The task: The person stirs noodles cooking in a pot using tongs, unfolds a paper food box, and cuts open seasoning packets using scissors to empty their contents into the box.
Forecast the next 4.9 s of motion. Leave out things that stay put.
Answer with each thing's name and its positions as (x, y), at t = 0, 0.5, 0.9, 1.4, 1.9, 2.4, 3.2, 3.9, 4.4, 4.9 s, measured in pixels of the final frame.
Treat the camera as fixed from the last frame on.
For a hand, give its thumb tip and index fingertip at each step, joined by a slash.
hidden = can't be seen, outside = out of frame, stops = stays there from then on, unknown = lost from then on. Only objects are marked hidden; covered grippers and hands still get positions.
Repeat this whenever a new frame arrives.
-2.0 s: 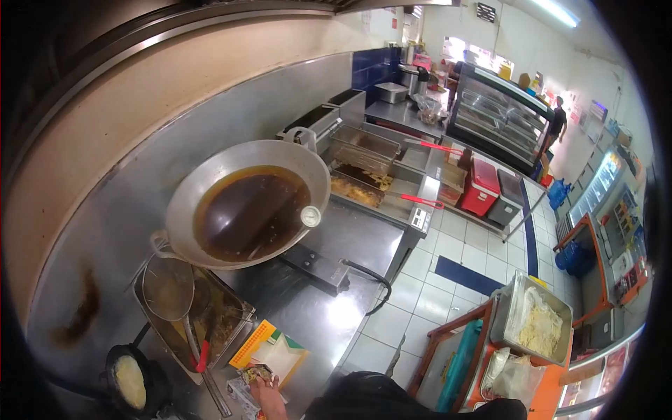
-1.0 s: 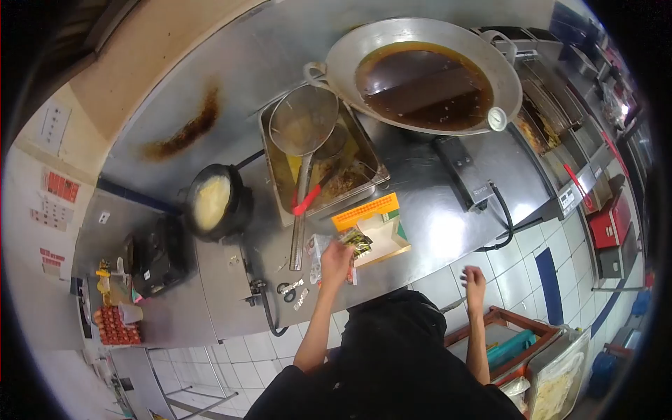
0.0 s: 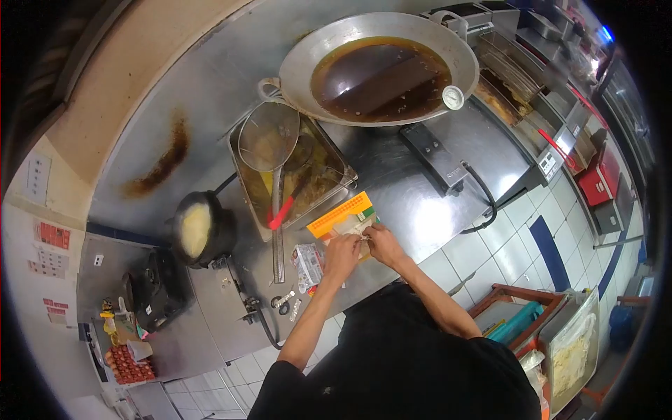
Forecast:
silver foil seasoning packet: (359, 235) (356, 238) (356, 237) (357, 243) (359, 251) (358, 245) (272, 288) (262, 273) (262, 299) (264, 309)
white and orange noodle wrapper: (308, 266) (308, 266) (308, 266) (308, 266) (308, 266) (308, 266) (308, 266) (297, 275) (307, 272) (280, 280)
left hand: (358, 243)/(356, 239) (356, 244)/(356, 239) (356, 243)/(353, 241) (352, 245)/(350, 243) (353, 253)/(354, 248) (350, 245)/(349, 242) (271, 295)/(276, 291) (259, 279)/(261, 279) (260, 307)/(264, 307) (264, 316)/(267, 315)
right hand: (371, 240)/(367, 234) (369, 240)/(363, 232) (370, 236)/(362, 228) (366, 237)/(358, 231) (365, 240)/(361, 240) (366, 239)/(359, 235) (294, 281)/(288, 257) (303, 276)/(300, 269) (303, 266)/(305, 264) (288, 282)/(287, 276)

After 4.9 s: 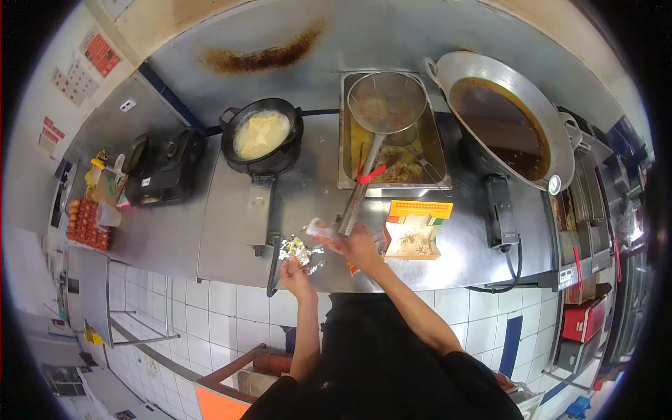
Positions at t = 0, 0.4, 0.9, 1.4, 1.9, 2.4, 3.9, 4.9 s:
silver foil seasoning packet: (296, 251) (293, 257) (339, 255) (333, 254) (335, 249) (361, 297) hidden hidden
dark sauce and oil sachet: hidden hidden hidden (351, 260) (468, 248) (459, 242) stops
red and orange noodle wrapper: (360, 262) (363, 251) (357, 251) (353, 262) (358, 268) (354, 263) (355, 254) (346, 251)
left hand: (292, 257)/(294, 258) (289, 264)/(290, 265) (336, 258)/(340, 257) (330, 256)/(333, 255) (330, 250)/(331, 252) (355, 297)/(353, 299) (363, 255)/(358, 255) (340, 203)/(336, 203)
right hand: (341, 239)/(343, 233) (361, 267)/(364, 256) (354, 260)/(360, 248) (353, 264)/(356, 257) (470, 251)/(471, 254) (376, 278)/(380, 266) (360, 270)/(355, 275) (459, 246)/(463, 238)

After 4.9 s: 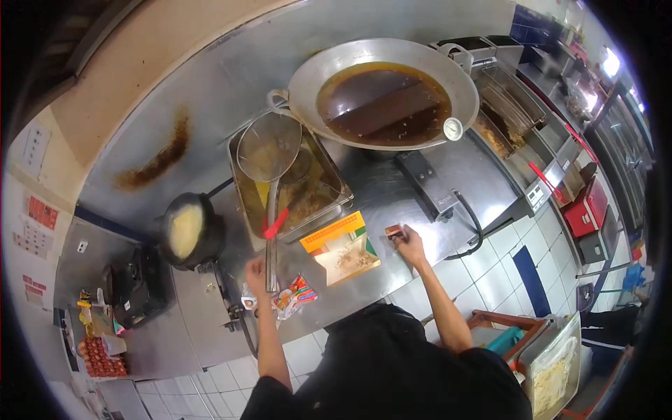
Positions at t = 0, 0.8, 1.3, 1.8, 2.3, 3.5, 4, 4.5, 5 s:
dark sauce and oil sachet: (395, 233) (363, 274) (369, 270) (382, 281) (390, 287) (375, 301) (384, 292) (394, 275) (380, 275)
left hand: (265, 261)/(262, 262) (354, 277)/(348, 265) (363, 293)/(371, 286) (383, 278)/(383, 272) (392, 279)/(388, 283) (374, 297)/(365, 301) (374, 299)/(367, 305) (391, 271)/(384, 264) (387, 271)/(381, 271)
right hand: (394, 240)/(395, 231) (374, 271)/(365, 267) (377, 267)/(368, 264) (383, 278)/(380, 272) (394, 285)/(396, 285) (379, 291)/(377, 291) (396, 275)/(393, 277) (398, 262)/(397, 261) (390, 266)/(389, 264)

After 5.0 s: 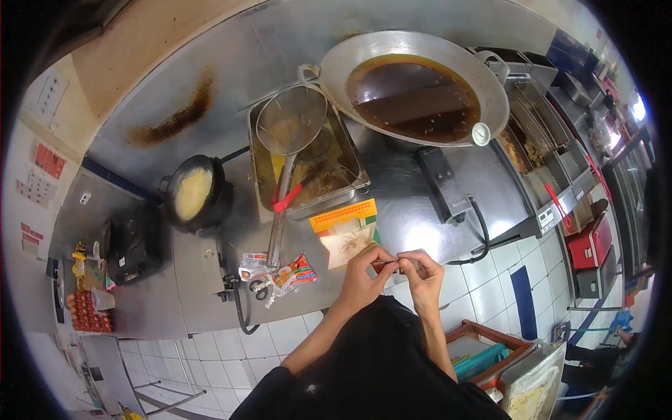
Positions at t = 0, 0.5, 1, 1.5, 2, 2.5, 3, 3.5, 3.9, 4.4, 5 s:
dark sauce and oil sachet: (388, 267) (396, 265) (408, 259) (405, 261) (385, 275) (369, 270) (355, 263) (387, 250) (382, 255) stops
black-handled scissors: (260, 288) (260, 288) (260, 288) (262, 293) (259, 289) (224, 278) (346, 243) (333, 248) (338, 246) (340, 243) (348, 238)
left hand: (396, 264)/(390, 262) (390, 259)/(389, 261) (354, 258)/(354, 262) (253, 293)/(251, 285) (253, 298)/(250, 290) (226, 292)/(220, 275) (343, 265)/(346, 236) (321, 269)/(335, 232) (314, 266)/(338, 239) (314, 265)/(341, 237) (319, 258)/(347, 236)
right hand: (400, 259)/(399, 257) (412, 252)/(405, 251) (418, 252)/(415, 247) (415, 253)/(415, 254) (395, 265)/(396, 265) (375, 262)/(375, 261) (359, 258)/(359, 253) (389, 251)/(393, 246) (388, 255)/(392, 247) (386, 255)/(389, 246) (383, 253)/(386, 248)

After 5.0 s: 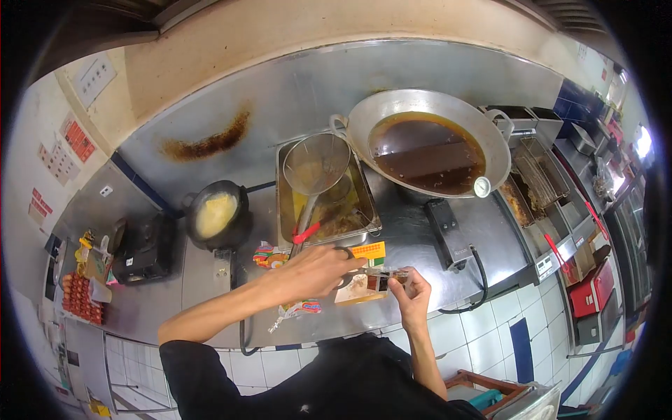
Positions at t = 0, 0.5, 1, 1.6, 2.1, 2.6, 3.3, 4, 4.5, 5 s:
dark sauce and oil sachet: (385, 281) (384, 279) (386, 272) (379, 268) (353, 267) (329, 266) (326, 251) (352, 282) (354, 288) (358, 287)
black-handled scissors: (359, 269) (360, 268) (365, 265) (366, 258) (344, 256) (320, 258) (262, 325) (273, 323) stops
left hand: (335, 278)/(361, 262) (344, 277)/(373, 257) (344, 269)/(371, 252) (351, 264)/(374, 244) (330, 264)/(352, 243) (305, 264)/(323, 244) (267, 322)/(258, 315) (324, 295)/(319, 281) (347, 296)/(343, 295) (352, 294)/(352, 290)
right hand: (389, 280)/(392, 276) (385, 280)/(390, 273) (401, 272)/(396, 263) (396, 265)/(388, 259) (369, 262)/(360, 257) (339, 260)/(332, 256) (341, 247)/(332, 242) (370, 277)/(360, 271) (366, 285)/(362, 287) (358, 290)/(354, 288)

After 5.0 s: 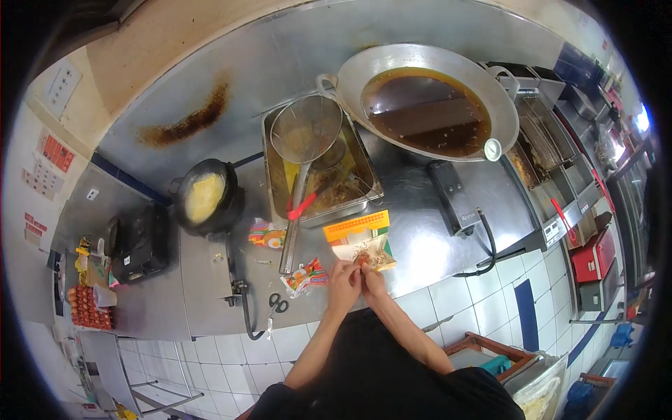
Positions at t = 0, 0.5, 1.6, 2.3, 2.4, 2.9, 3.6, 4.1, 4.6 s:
dark sauce and oil sachet: (362, 261) (359, 258) (364, 258) (365, 266) (364, 267) (362, 279) (362, 276) (279, 291) hidden
left hand: (357, 271)/(357, 267) (354, 264)/(348, 265) (364, 260)/(360, 266) (363, 260)/(366, 268) (363, 260)/(366, 267) (366, 264)/(369, 268) (361, 264)/(367, 270) (277, 293)/(278, 294) (265, 266)/(265, 268)
right hand: (363, 264)/(358, 262) (360, 262)/(356, 258) (359, 265)/(354, 267) (365, 264)/(363, 266) (364, 264)/(363, 267) (362, 266)/(355, 278) (362, 267)/(354, 277) (312, 288)/(307, 268) (302, 286)/(306, 269)

